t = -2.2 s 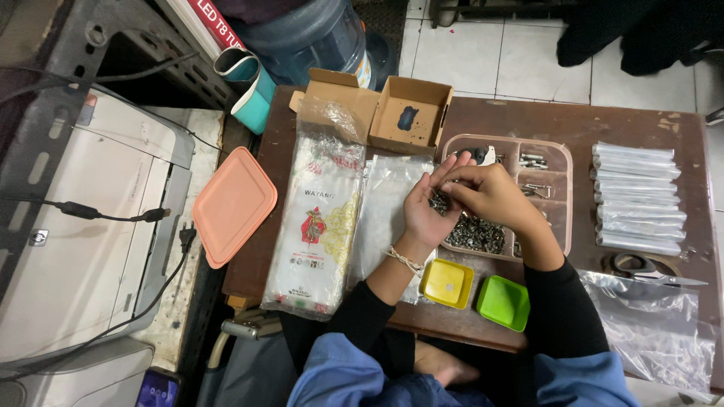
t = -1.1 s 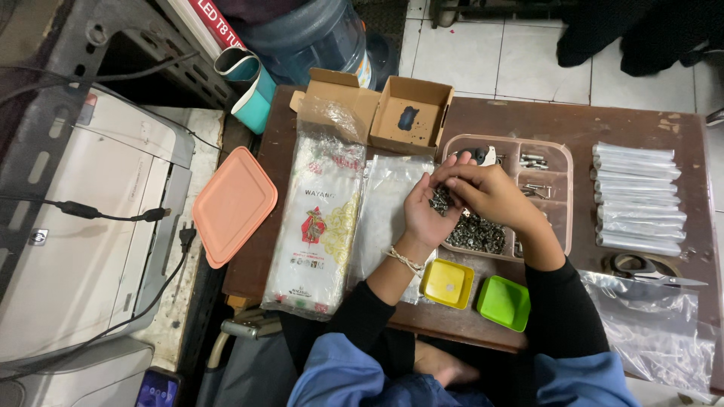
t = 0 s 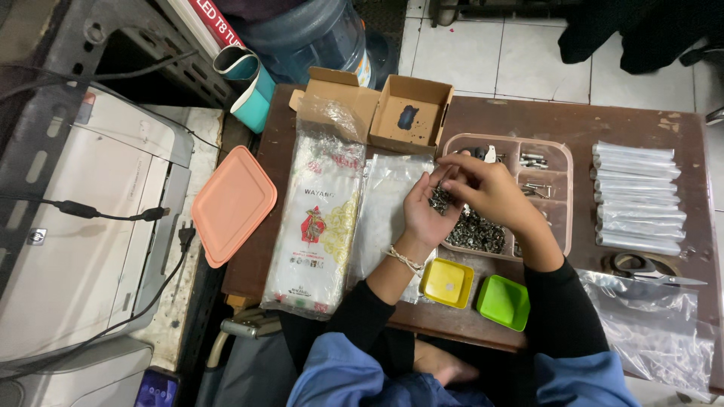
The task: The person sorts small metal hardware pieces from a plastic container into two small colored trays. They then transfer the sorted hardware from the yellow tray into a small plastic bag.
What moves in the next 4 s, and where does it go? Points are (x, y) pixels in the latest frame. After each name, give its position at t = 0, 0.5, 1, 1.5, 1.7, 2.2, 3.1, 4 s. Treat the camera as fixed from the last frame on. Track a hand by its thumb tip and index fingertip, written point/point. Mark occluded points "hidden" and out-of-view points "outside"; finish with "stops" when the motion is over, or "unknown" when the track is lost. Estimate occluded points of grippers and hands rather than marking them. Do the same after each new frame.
handful of small metal pieces: (440, 199) (439, 199) (424, 196) (426, 194) (430, 195) (436, 198) (432, 197) (424, 193)
left hand: (424, 175)/(444, 163) (423, 172)/(449, 156) (413, 170)/(427, 163) (417, 169)/(431, 155) (422, 169)/(442, 151) (430, 173)/(452, 155) (423, 170)/(443, 152) (416, 168)/(433, 149)
right hand: (443, 187)/(436, 161) (455, 186)/(433, 175) (451, 227)/(457, 217) (467, 212)/(463, 209) (475, 205)/(466, 198) (453, 192)/(438, 178) (476, 169)/(459, 156) (460, 217)/(459, 216)

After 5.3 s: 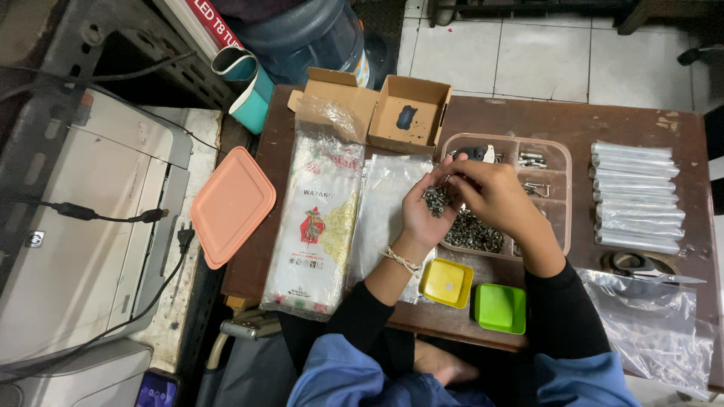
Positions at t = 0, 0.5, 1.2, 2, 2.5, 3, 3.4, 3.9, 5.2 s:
handful of small metal pieces: (436, 200) (436, 200) (419, 193) (425, 196) (427, 197) (428, 197) (426, 197) (419, 194) (429, 198)
left hand: (427, 172)/(447, 157) (426, 174)/(445, 158) (415, 175)/(423, 156) (415, 173)/(435, 154) (415, 175)/(436, 157) (414, 176)/(436, 158) (413, 180)/(431, 167) (407, 173)/(423, 155) (417, 177)/(437, 160)
right hand: (454, 181)/(445, 173) (451, 183)/(448, 171) (453, 231)/(460, 221) (450, 198)/(440, 194) (443, 188)/(433, 178) (440, 187)/(430, 181) (446, 177)/(434, 164) (450, 231)/(459, 220) (459, 187)/(446, 182)

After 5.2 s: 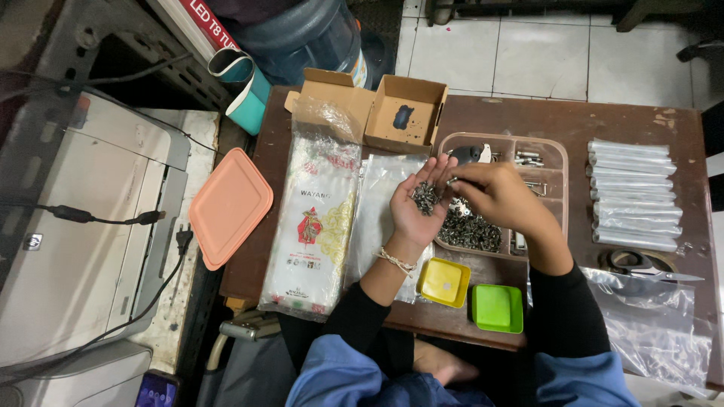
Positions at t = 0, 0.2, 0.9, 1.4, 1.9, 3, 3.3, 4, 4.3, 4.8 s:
right hand: (455, 187)/(441, 181) (444, 191)/(433, 184) (447, 190)/(433, 181) (445, 190)/(432, 181) (446, 188)/(433, 178) (442, 187)/(432, 181) (439, 191)/(430, 182) (438, 188)/(424, 174) (443, 180)/(431, 168) (448, 184)/(426, 171)

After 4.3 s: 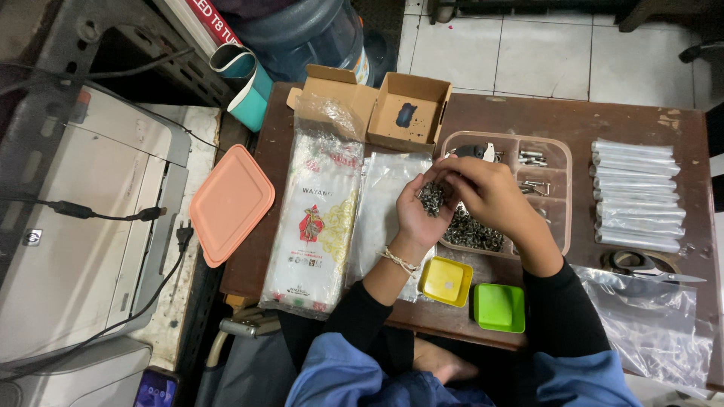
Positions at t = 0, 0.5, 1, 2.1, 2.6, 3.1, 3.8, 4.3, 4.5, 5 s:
handful of small metal pieces: (431, 198) (431, 199) (414, 191) (420, 195) (421, 196) hidden hidden hidden hidden (450, 275)
left hand: (417, 176)/(437, 160) (418, 172)/(434, 161) (402, 171)/(414, 154) (409, 175)/(424, 158) (409, 173)/(419, 171) (512, 288)/(473, 283) (480, 281)/(457, 288) (475, 271)/(488, 267) (471, 264)/(485, 246) (481, 291)/(486, 239)
right hand: (447, 179)/(435, 166) (452, 182)/(430, 170) (446, 226)/(452, 213) (435, 184)/(433, 177) (458, 168)/(450, 165) (584, 161)/(577, 161) (619, 178)/(613, 171) (625, 176)/(616, 171) (626, 177)/(617, 172) (633, 177)/(622, 170)

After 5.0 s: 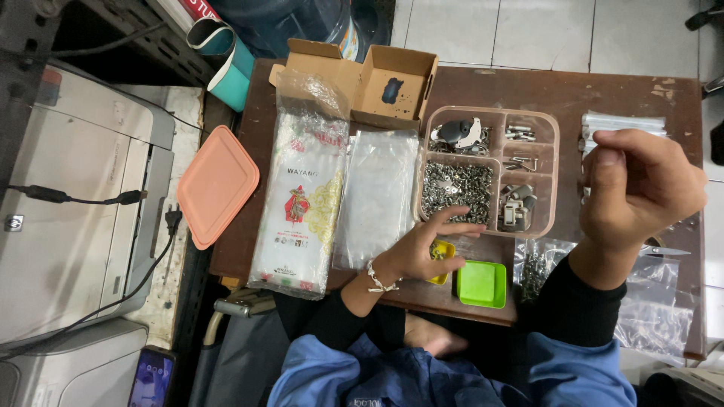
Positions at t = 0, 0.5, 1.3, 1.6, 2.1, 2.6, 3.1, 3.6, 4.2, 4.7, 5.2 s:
small green tray: (482, 284) (482, 284) (491, 333) (489, 306) (492, 292) (484, 252) stops
small yellow tray: (436, 261) (436, 260) (434, 260) (434, 260) (434, 260) (438, 247) stops
pinch of small metal pieces: hidden hidden hidden hidden hidden hidden hidden (458, 198) (483, 167) (469, 161) (472, 157)
left hand: (464, 264)/(469, 211) (467, 275)/(464, 260) (471, 340)/(464, 344) (469, 315)/(467, 324) (437, 296)/(442, 286) (439, 268)/(433, 266) (424, 211)/(424, 202) (400, 133)/(408, 121) (448, 132)/(490, 124) (453, 139)/(483, 130) (447, 142)/(474, 131)
right hand: (613, 141)/(602, 134) (542, 246)/(533, 237) (503, 274)/(493, 257) (502, 263)/(497, 259) (513, 303)/(508, 276) (490, 276)/(489, 272) (527, 241)/(517, 227) (467, 213)/(464, 205) (485, 166)/(475, 153) (472, 164)/(466, 155) (477, 155)/(473, 146)

